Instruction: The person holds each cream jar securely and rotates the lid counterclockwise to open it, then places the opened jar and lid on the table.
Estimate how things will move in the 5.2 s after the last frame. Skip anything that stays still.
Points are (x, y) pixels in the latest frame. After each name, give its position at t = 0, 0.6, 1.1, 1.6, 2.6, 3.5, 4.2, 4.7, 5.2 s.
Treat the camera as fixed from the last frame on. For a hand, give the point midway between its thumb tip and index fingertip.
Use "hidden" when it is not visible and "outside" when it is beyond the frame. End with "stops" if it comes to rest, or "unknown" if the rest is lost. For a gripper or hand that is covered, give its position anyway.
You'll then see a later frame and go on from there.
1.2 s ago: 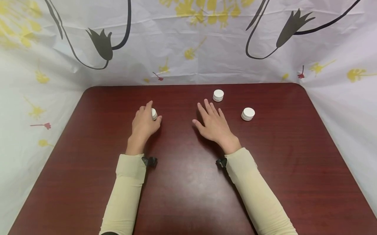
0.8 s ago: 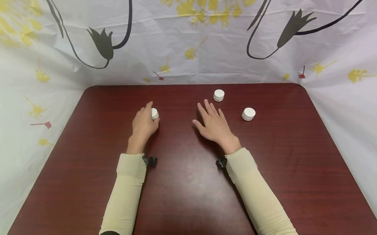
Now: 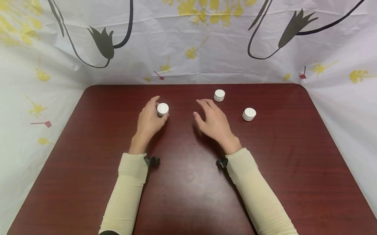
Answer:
small white cream jar: (162, 112) (173, 113) (183, 116) (184, 120) (188, 119) stops
round white jar lid: (163, 108) (175, 110) (186, 114) (189, 118) (193, 116) (190, 117) (191, 117) stops
left hand: (166, 105) (179, 108) (189, 115) (191, 120) (195, 119) stops
right hand: (199, 107) (197, 106) (195, 108) (195, 111) (196, 117) (195, 111) (194, 116) stops

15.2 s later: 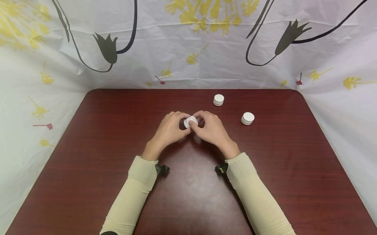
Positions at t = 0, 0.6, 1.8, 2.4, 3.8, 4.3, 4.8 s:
round white jar lid: (193, 121) (192, 121) (193, 121) (195, 119) (199, 125) (199, 129) (199, 128)
right hand: (195, 121) (196, 120) (196, 121) (198, 119) (201, 125) (203, 130) (202, 129)

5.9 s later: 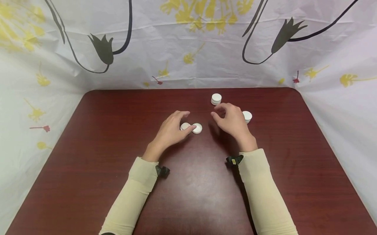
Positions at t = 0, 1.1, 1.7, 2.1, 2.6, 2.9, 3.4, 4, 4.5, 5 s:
small white cream jar: (247, 117) (246, 116) (243, 116) (229, 116) (214, 116) (209, 117) (202, 118) (200, 118) stops
left hand: (195, 119) (211, 118) (210, 117) unknown
right hand: (217, 111) (244, 111) (244, 114) (232, 113) (216, 115) (212, 115) (205, 117) stops

